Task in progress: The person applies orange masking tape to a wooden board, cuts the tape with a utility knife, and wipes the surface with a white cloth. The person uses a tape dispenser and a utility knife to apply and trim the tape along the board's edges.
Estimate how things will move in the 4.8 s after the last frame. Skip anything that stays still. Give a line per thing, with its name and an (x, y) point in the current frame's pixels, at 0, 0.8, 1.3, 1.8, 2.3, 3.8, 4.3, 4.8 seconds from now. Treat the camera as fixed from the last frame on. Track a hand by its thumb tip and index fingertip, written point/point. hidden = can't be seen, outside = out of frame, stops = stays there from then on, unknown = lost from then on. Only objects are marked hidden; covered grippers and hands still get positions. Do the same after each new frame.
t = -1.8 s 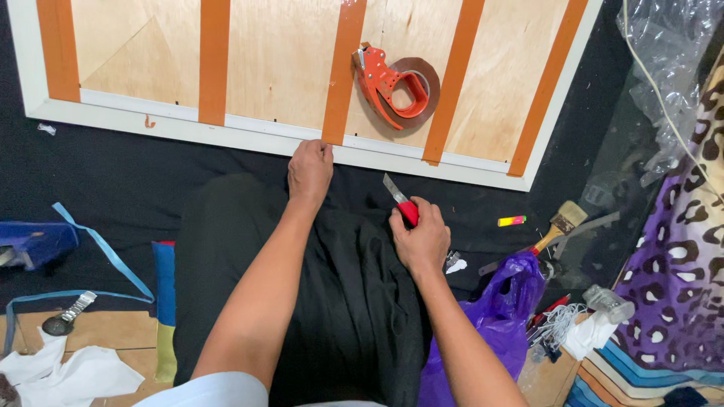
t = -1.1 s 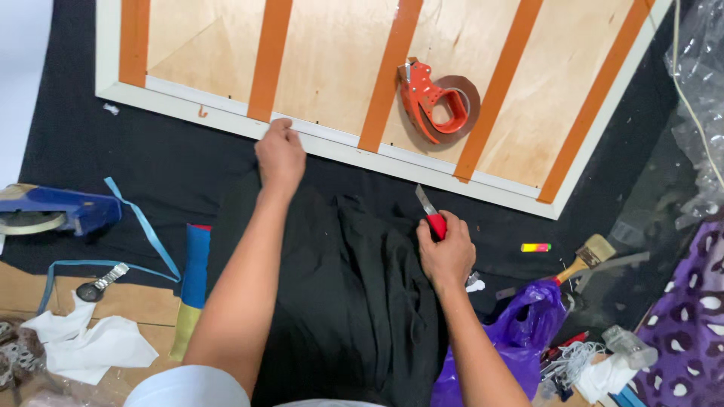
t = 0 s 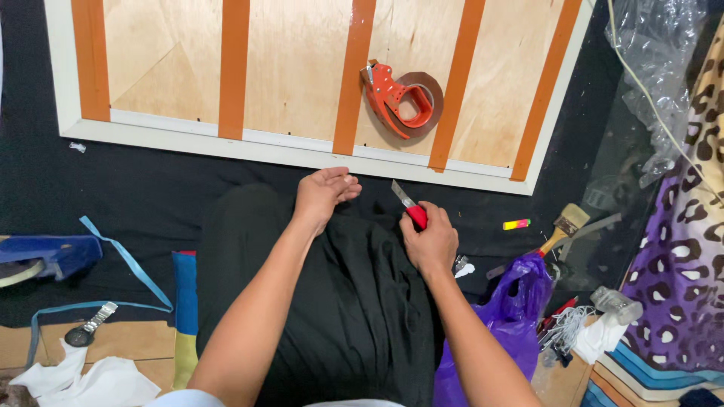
red utility knife: (413, 209) (414, 209) (415, 208) (414, 210) (416, 210) (446, 181) (451, 178) (454, 177)
left hand: (349, 177)/(349, 174) (361, 182)/(365, 189) (360, 186)/(362, 187) (352, 188)/(359, 185) (357, 188)/(360, 182) (359, 191)/(351, 177) (357, 187)/(349, 177) (354, 188)/(346, 178)
right hand: (405, 215)/(420, 204) (407, 213)/(421, 202) (407, 214)/(423, 201) (407, 215)/(421, 203) (408, 215)/(421, 205) (449, 191)/(450, 175) (455, 184)/(454, 173) (459, 183)/(457, 174)

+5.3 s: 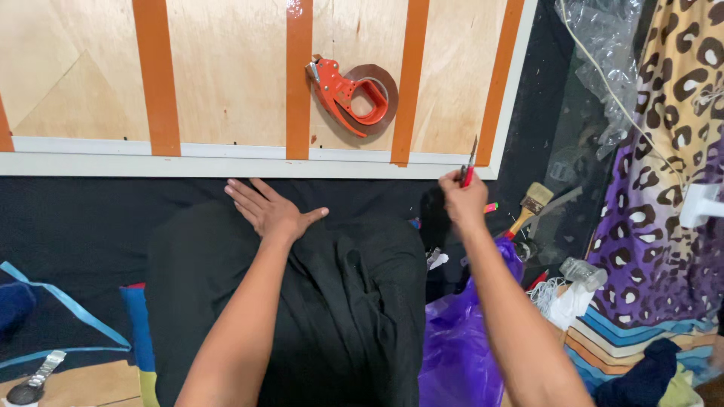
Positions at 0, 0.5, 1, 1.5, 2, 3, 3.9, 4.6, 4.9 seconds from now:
red utility knife: (468, 173) (416, 174) (416, 175) (413, 175) (410, 173) (409, 178) (318, 149) (467, 211) (489, 229)
small orange tape scrap: (402, 165) hidden hidden hidden hidden (384, 175) hidden hidden hidden
right hand: (439, 179)/(448, 177) (399, 171)/(408, 172) (402, 168)/(407, 169) (403, 173)/(406, 175) (403, 170)/(407, 173) (389, 181)/(392, 183) (317, 152)/(319, 141) (449, 197)/(448, 193) (471, 221)/(464, 227)

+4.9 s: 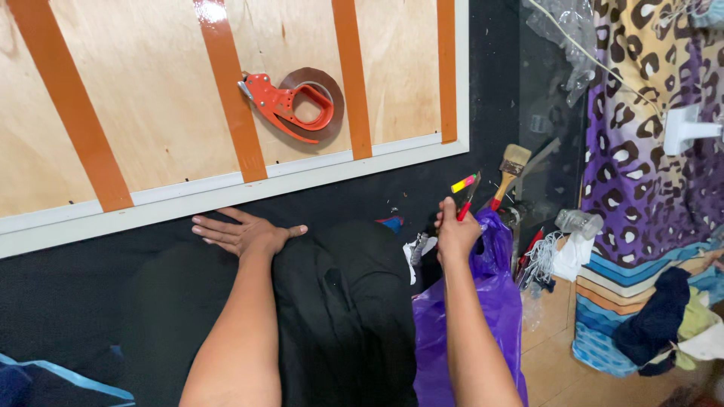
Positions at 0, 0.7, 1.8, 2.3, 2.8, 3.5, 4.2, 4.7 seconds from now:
red utility knife: (466, 205) (455, 221) (438, 173) (434, 171) (409, 186) (466, 156) (462, 152) (465, 150)
right hand: (446, 200)/(442, 207) (439, 227)/(439, 225) (449, 163)/(440, 163) (445, 162)/(435, 162) (422, 173)/(413, 174) (456, 153)/(459, 151) (453, 150)/(455, 150) (458, 145)/(462, 149)

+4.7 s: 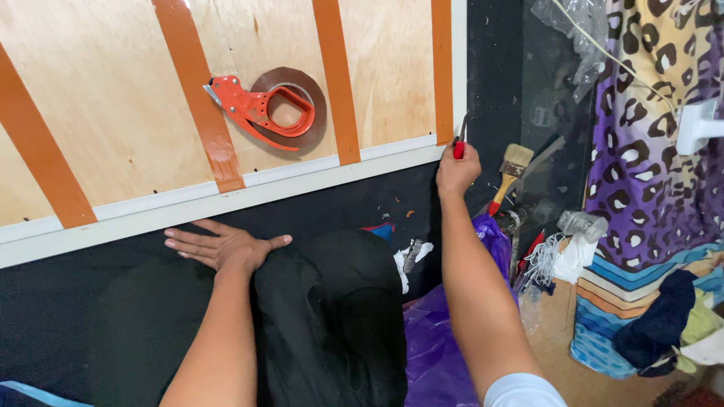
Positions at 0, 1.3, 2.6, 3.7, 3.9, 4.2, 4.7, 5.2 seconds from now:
red utility knife: (459, 146) (389, 246) (188, 286) (411, 266) (399, 275) (367, 300) (367, 300) hidden
orange tape dispenser with tape roll: (269, 110) (269, 110) (269, 110) (269, 110) (269, 110) (259, 107) (222, 230) (175, 272)
left hand: (286, 234)/(185, 222) (267, 231)/(170, 210) outside/(8, 381) (36, 379)/(47, 387) (45, 382)/(40, 387) (107, 383)/(62, 356) outside outside/(10, 333)
right hand: (452, 141)/(456, 145) (377, 223)/(376, 224) (230, 266)/(226, 246) (403, 229)/(450, 215) (347, 195)/(376, 174) (211, 169)/(232, 135) (187, 298)/(174, 265) (128, 338)/(115, 293)

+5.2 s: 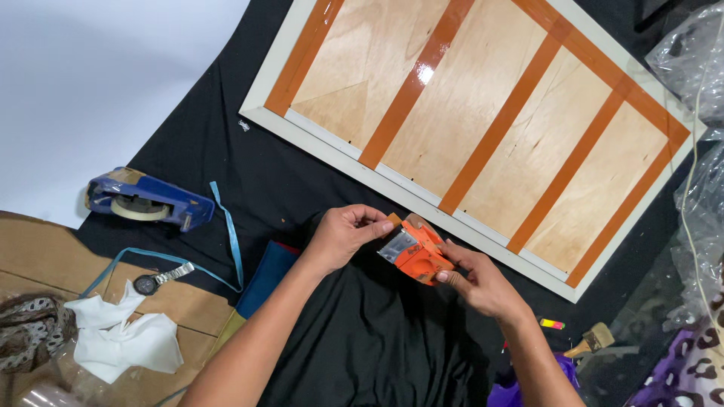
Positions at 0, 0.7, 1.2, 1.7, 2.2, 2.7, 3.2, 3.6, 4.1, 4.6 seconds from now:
orange tape dispenser with tape roll: (415, 251) (381, 183) (354, 127) (351, 122) stops
left hand: (386, 222)/(387, 223) (295, 119)/(292, 122) (281, 67)/(276, 69) (278, 69)/(270, 56) (279, 73)/(251, 35) (281, 73)/(253, 39) (281, 74)/(254, 40) (281, 76)/(253, 42) (281, 77)/(253, 44) (273, 73)/(250, 53)
right hand: (436, 273)/(431, 245) (383, 209)/(392, 162) (352, 148)/(353, 99) (351, 142)/(350, 97) stops

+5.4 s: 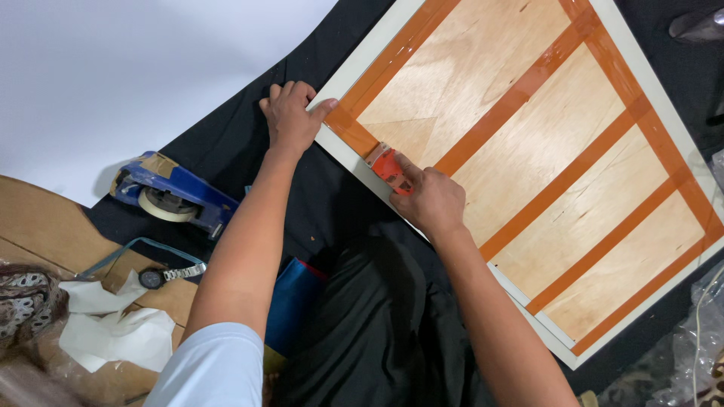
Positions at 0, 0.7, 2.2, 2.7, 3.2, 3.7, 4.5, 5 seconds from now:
orange tape dispenser with tape roll: (389, 171) (388, 171) (536, 331) (528, 324) stops
left hand: (335, 105)/(315, 105) (336, 115)/(316, 79) (346, 204)/(346, 130) (346, 201)/(344, 126) (336, 200)/(340, 126) (336, 201)/(341, 128) (421, 255)/(418, 189) (479, 334)/(496, 276)
right hand: (398, 197)/(399, 155) (396, 197)/(396, 156) (537, 351)/(535, 321) (528, 344)/(527, 313) (526, 342)/(522, 312) (524, 339)/(519, 311) stops

